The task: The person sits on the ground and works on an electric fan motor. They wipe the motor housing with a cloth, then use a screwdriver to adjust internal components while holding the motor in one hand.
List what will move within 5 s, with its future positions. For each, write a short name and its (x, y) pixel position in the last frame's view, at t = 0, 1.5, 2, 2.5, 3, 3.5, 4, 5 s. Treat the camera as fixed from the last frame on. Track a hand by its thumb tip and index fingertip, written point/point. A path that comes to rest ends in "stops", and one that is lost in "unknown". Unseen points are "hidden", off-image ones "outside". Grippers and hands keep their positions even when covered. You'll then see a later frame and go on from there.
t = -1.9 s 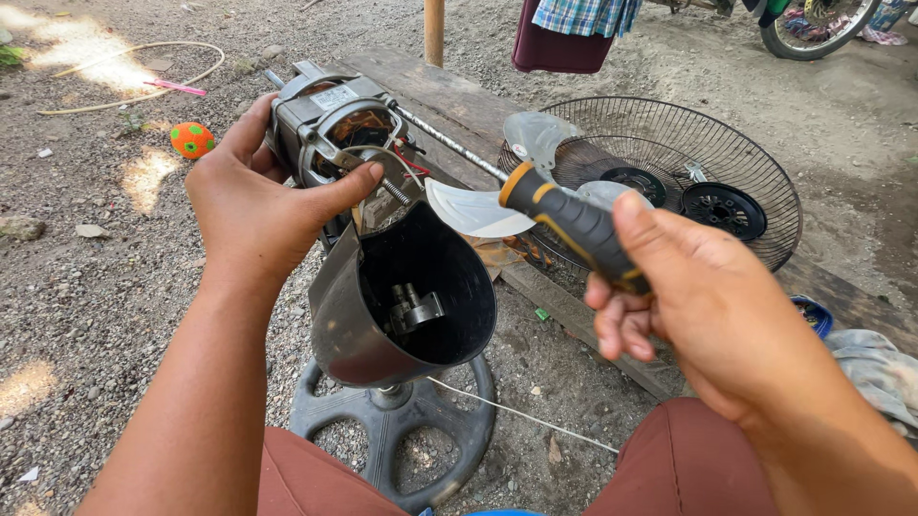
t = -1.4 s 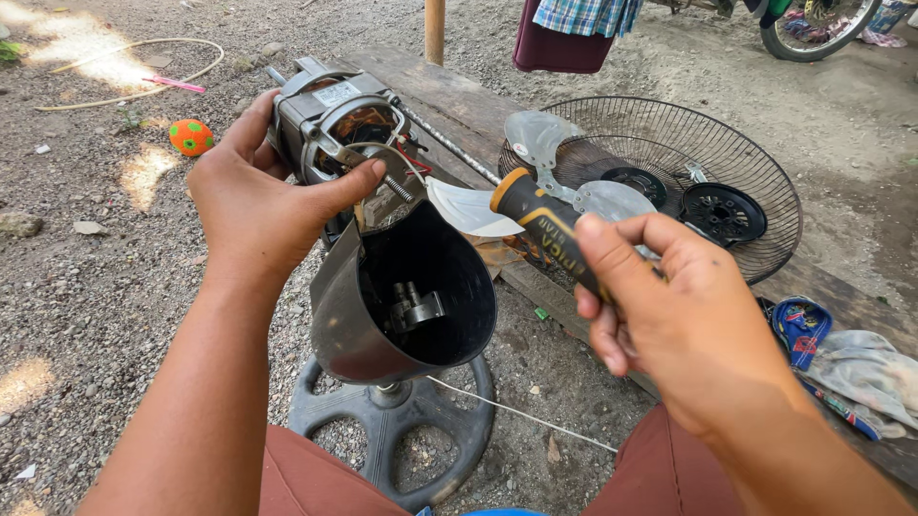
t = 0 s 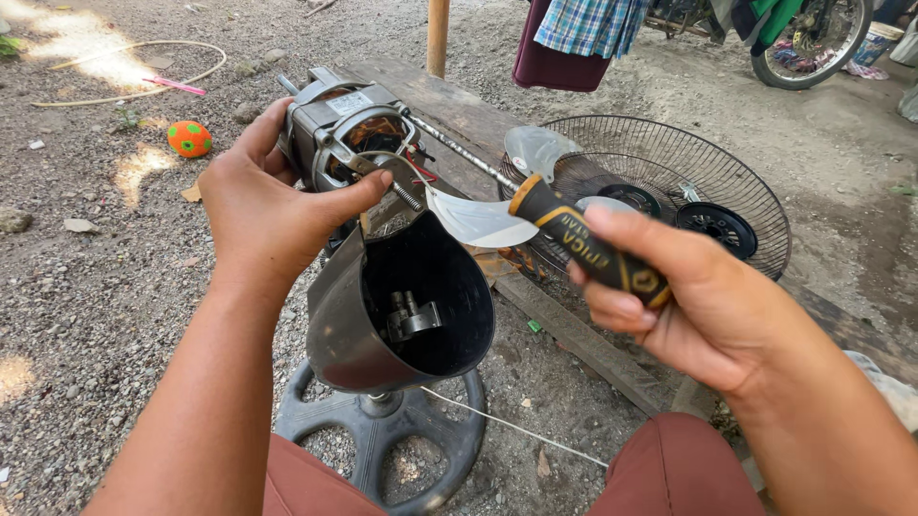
gray metal fan motor: (346, 133) (344, 132) (343, 132) (347, 131) (346, 126) (335, 129) (338, 126) (330, 121)
black and yellow screwdriver: (556, 219) (543, 226) hidden (540, 225) (644, 206) (618, 264) (634, 280) (634, 280)
left hand: (379, 178)/(293, 101) (376, 173)/(294, 97) (377, 174)/(298, 98) (379, 173)/(295, 97) (374, 170)/(294, 90) (364, 173)/(287, 92) (368, 169)/(299, 95) (362, 168)/(315, 91)
right hand: (610, 219)/(592, 254) (619, 191)/(594, 243) (587, 227)/(620, 197) (613, 174)/(590, 220) (696, 198)/(679, 250) (624, 278)/(639, 259) (743, 278)/(746, 281) (754, 333)/(759, 332)

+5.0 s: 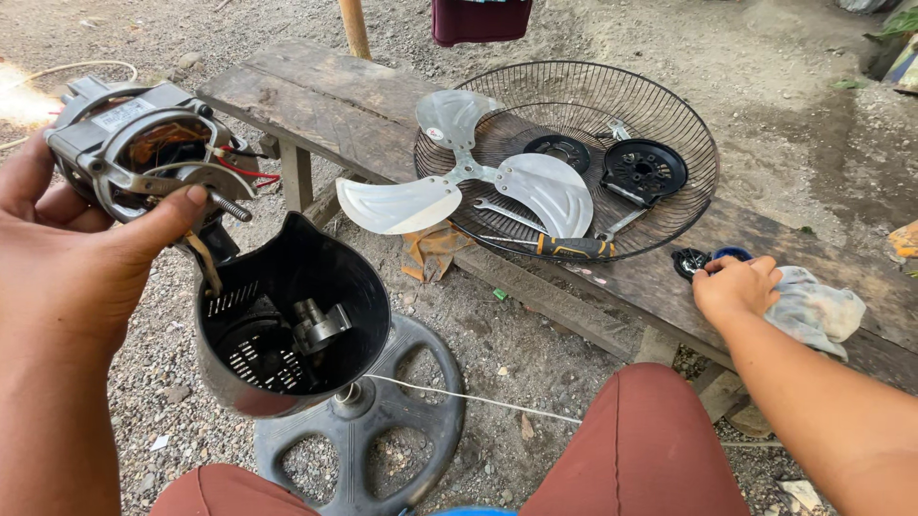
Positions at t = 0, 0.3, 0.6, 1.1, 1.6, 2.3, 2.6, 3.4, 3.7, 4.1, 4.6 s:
gray metal fan motor: (138, 149) (142, 151) (143, 153) (137, 151) (135, 143) (138, 152) (143, 148) (149, 148) (151, 149) (136, 152) (157, 149)
long metal screw: hidden hidden hidden hidden (133, 191) (122, 167) (129, 169) (125, 171) (130, 169) hidden hidden
left hand: (195, 197)/(110, 117) (191, 196)/(108, 122) (189, 199)/(100, 123) (185, 195)/(96, 127) (196, 176)/(74, 113) (210, 181)/(61, 129) (217, 178)/(67, 126) (216, 177)/(66, 127) (216, 178)/(66, 127) (215, 195)/(71, 131) (218, 186)/(85, 127)
right hand: (700, 275)/(705, 274) (696, 268)/(719, 273) (704, 270)/(732, 268) (689, 223)/(707, 228) (175, 193)/(189, 181) (158, 167)/(171, 164) (162, 178)/(174, 169) (160, 178)/(171, 163) (160, 182)/(177, 169) (121, 176)/(151, 155) (420, 201)/(438, 196)

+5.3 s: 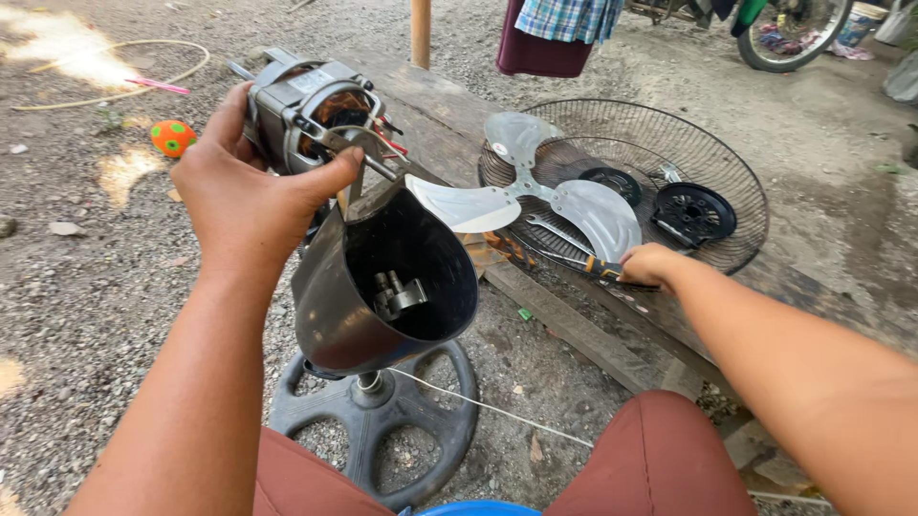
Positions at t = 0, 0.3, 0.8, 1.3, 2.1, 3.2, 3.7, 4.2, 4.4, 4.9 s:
black and yellow screwdriver: (601, 268) (601, 254) (543, 183) (512, 204) (508, 212) (509, 198) (504, 208) (504, 205) (505, 203) (501, 213)
left hand: (351, 150)/(272, 80) (346, 150)/(259, 82) (355, 142)/(268, 76) (358, 143)/(288, 85) stops
right hand: (620, 278)/(625, 262) (611, 271)/(621, 255) (586, 206)/(568, 202) (542, 225)/(536, 221) (533, 247)/(537, 217) (541, 240)/(553, 191) (567, 219)/(551, 213) (578, 203)/(547, 231) (566, 240)/(556, 210) (580, 209)/(545, 247)

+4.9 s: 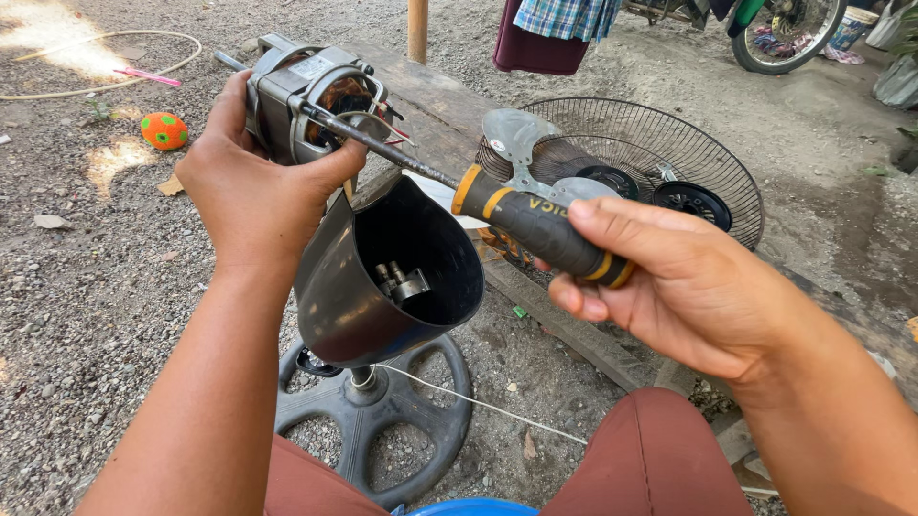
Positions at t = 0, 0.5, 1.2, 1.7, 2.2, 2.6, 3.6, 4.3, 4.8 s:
black and yellow screwdriver: (506, 208) (513, 197) (519, 177) (516, 189) (516, 187) (516, 194) (513, 198) stops
left hand: (357, 128)/(285, 72) (356, 132)/(282, 73) (356, 131)/(275, 68) (352, 137)/(279, 74) (353, 136)/(267, 70) (354, 135)/(265, 67) (355, 136)/(282, 74) stops
right hand: (587, 204)/(551, 243) (591, 196)/(566, 194) (612, 202)/(615, 158) (574, 255)/(592, 195) (629, 173)/(573, 214) (620, 205)/(592, 180) (615, 197)/(566, 204) (638, 176)/(580, 231) (584, 243)/(589, 203)

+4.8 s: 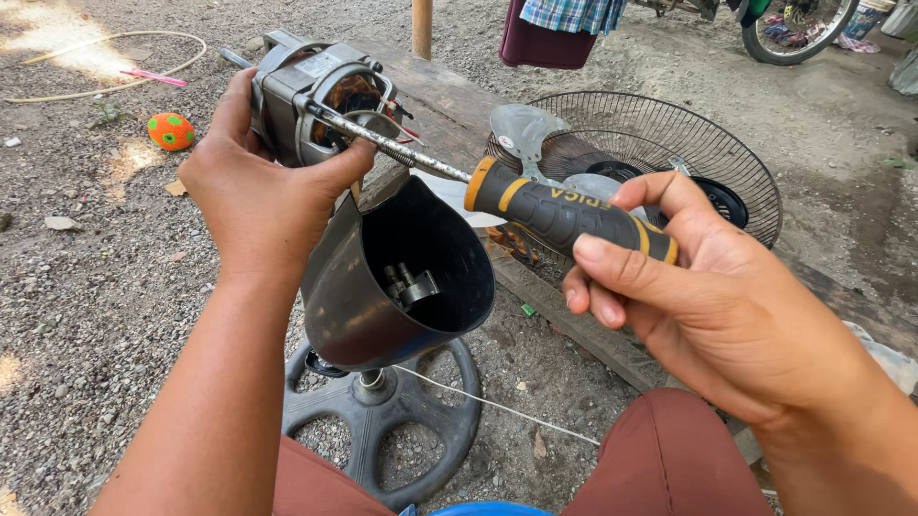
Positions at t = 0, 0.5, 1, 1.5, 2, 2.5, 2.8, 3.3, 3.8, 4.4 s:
right hand: (602, 246)/(605, 203) (645, 173)/(595, 221) (604, 207)/(622, 206) (586, 238)/(622, 187) (593, 220)/(612, 208) (624, 183)/(596, 270) (589, 246)/(622, 200) (617, 197)/(617, 248) (584, 233)/(629, 186) (589, 228)/(607, 206)

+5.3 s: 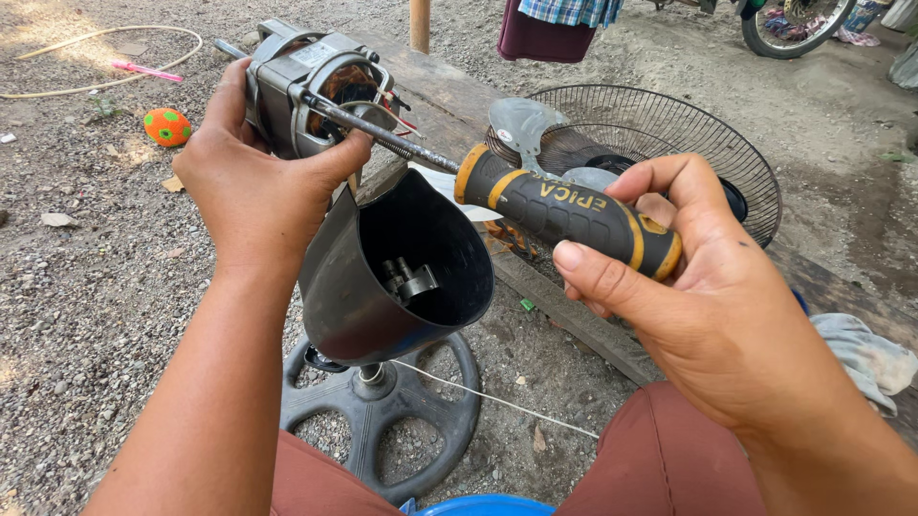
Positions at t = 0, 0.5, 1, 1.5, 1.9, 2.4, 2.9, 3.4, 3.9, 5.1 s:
black and yellow screwdriver: (516, 192) (517, 182) (525, 186) (518, 185) (523, 184) (519, 176) (521, 185) (521, 183) (522, 174) (529, 160)
left hand: (361, 118)/(269, 49) (357, 123)/(271, 53) (357, 126)/(276, 61) (354, 125)/(275, 62) (355, 129)/(271, 62) (360, 126)/(273, 57) (360, 125)/(273, 56) (362, 127)/(282, 62) (361, 128)/(276, 62) (358, 128)/(273, 64)
right hand: (571, 255)/(612, 198) (600, 203)/(591, 221) (566, 244)/(619, 182) (582, 217)/(602, 198) (578, 228)/(628, 181) (591, 210)/(621, 187) (576, 231)/(622, 180) (612, 185)/(618, 218) (583, 242)/(660, 168) (593, 217)/(653, 151)

